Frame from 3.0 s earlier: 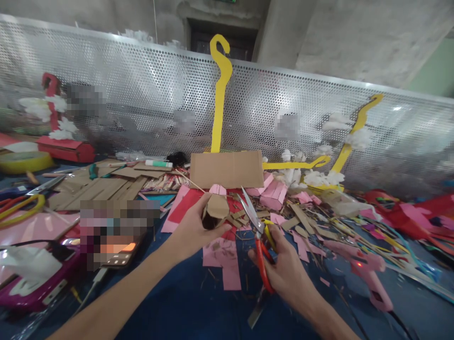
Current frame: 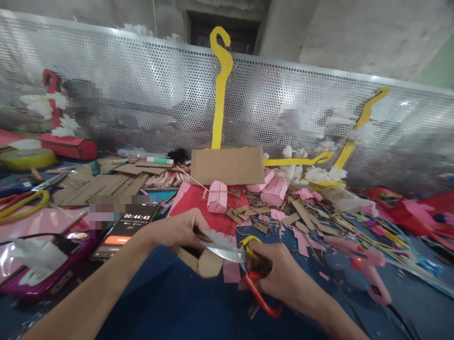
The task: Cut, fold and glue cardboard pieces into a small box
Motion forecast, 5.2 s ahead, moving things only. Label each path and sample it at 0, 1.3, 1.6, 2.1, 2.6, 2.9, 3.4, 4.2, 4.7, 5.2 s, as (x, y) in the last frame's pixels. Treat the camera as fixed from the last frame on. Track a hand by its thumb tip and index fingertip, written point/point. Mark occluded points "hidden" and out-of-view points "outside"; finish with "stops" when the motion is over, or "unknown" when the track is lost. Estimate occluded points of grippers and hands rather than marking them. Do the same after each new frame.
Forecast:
small cardboard box: (200, 259) (210, 226) (207, 218) (206, 215) (211, 207) (214, 203) (212, 209) (221, 217) (224, 211) (220, 202)
red and yellow handled scissors: (243, 257) (255, 234) (262, 229) stops
left hand: (217, 255)/(212, 261) (221, 221)/(222, 224) (213, 196)/(219, 209) (218, 204)/(216, 207) unknown
right hand: (244, 281)/(258, 273) (250, 247)/(258, 242) (255, 236)/(263, 237) (254, 237)/(261, 237) (252, 238)/(259, 238) (252, 238)/(260, 236) (254, 235)/(260, 235) stops

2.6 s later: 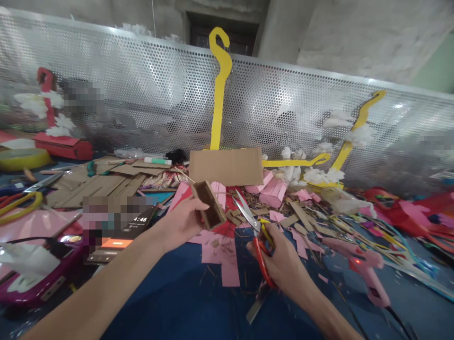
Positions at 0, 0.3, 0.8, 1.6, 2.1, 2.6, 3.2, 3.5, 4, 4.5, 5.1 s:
small cardboard box: (209, 209) (212, 205) (211, 211) (219, 219) (222, 213) (219, 204) (213, 197) (212, 197) stops
right hand: (251, 240)/(258, 241) (251, 241)/(259, 239) (253, 238)/(259, 237) (254, 238)/(259, 235) (254, 238)/(261, 239) (254, 239)/(260, 237) (249, 245)/(256, 242) (252, 247)/(254, 238) (255, 249)/(257, 247) (253, 247)/(260, 248) (248, 248)/(258, 247)

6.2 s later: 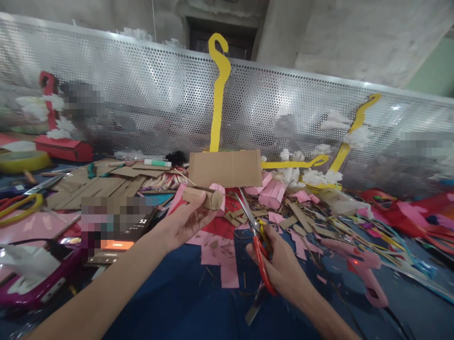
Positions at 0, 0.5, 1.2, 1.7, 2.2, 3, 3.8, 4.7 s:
small cardboard box: (204, 197) (204, 198) (205, 199) (202, 197) (204, 190) (220, 209) stops
red and yellow handled scissors: (257, 233) (255, 234) (255, 233) (254, 233) (254, 233) (244, 240) stops
left hand: (205, 197)/(208, 194) (209, 197)/(212, 195) (215, 202)/(215, 197) (207, 193)/(211, 197) (201, 191)/(211, 192) (217, 205)/(225, 219) (217, 207)/(224, 220) (215, 202)/(225, 217)
right hand: (250, 245)/(255, 238) (248, 244)/(256, 243) (247, 245)/(256, 245) (246, 246)/(256, 247) (246, 248)/(255, 246) (249, 257)/(251, 246) (247, 260)/(255, 253) (248, 259)/(260, 259)

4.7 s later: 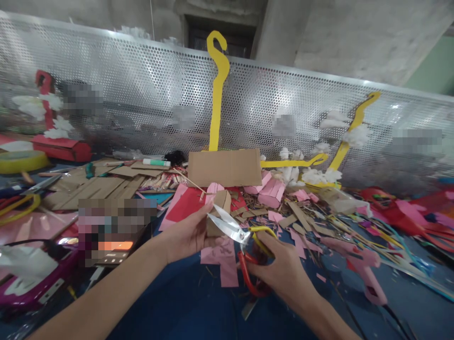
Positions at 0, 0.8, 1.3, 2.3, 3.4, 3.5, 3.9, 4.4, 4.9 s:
left hand: (214, 201)/(224, 216) (211, 197)/(222, 213) (214, 199)/(221, 215) (218, 206)/(221, 223) (222, 205)/(222, 217) (223, 207)/(223, 217) stops
right hand: (247, 258)/(260, 258) (251, 251)/(262, 254) (247, 251)/(248, 239) (258, 252)/(250, 241) (248, 249)/(255, 242) (248, 250)/(255, 242) (251, 250)/(258, 248) (252, 248)/(261, 249) (254, 243)/(264, 250)

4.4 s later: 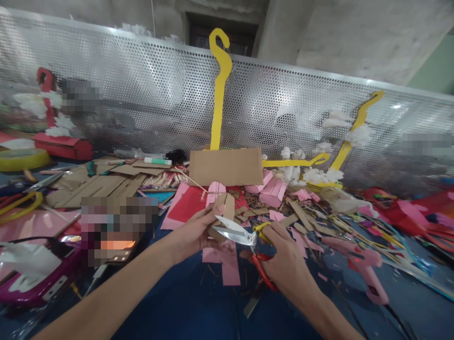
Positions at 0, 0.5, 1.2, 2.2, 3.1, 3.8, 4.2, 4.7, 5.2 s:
small cardboard box: (223, 213) (223, 215) (218, 209) (203, 202) (204, 197) stops
red and yellow handled scissors: (252, 241) (254, 241) (259, 234) hidden (287, 230) (312, 262) stops
slim metal craft knife: (253, 302) (253, 302) (253, 302) (253, 302) (253, 302) hidden hidden (287, 232) (295, 228)
left hand: (226, 207)/(225, 215) (228, 207)/(229, 221) (225, 207)/(228, 211) (220, 210)/(215, 206) (215, 207)/(207, 191) stops
right hand: (254, 247)/(263, 248) (256, 242)/(266, 250) (251, 237)/(266, 241) unknown

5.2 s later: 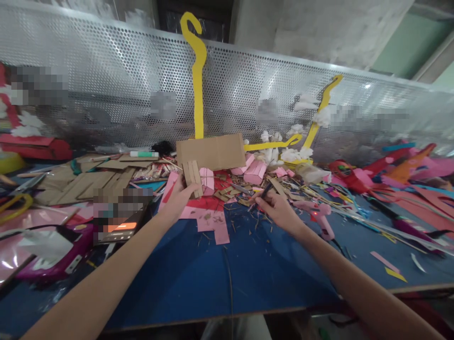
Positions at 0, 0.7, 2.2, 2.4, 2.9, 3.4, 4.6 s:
small cardboard box: (192, 178) hidden (189, 177) (196, 181) (201, 186) (196, 182) (208, 192)
slim metal craft knife: (265, 192) (273, 175) (212, 189) (216, 196) (216, 209) (215, 204) (221, 198)
right hand: (255, 198)/(250, 201) (259, 179)/(251, 188) (250, 193)/(247, 189) (234, 193)/(230, 193) (229, 190)/(234, 204) (223, 211)/(223, 220) (217, 202)/(224, 215)

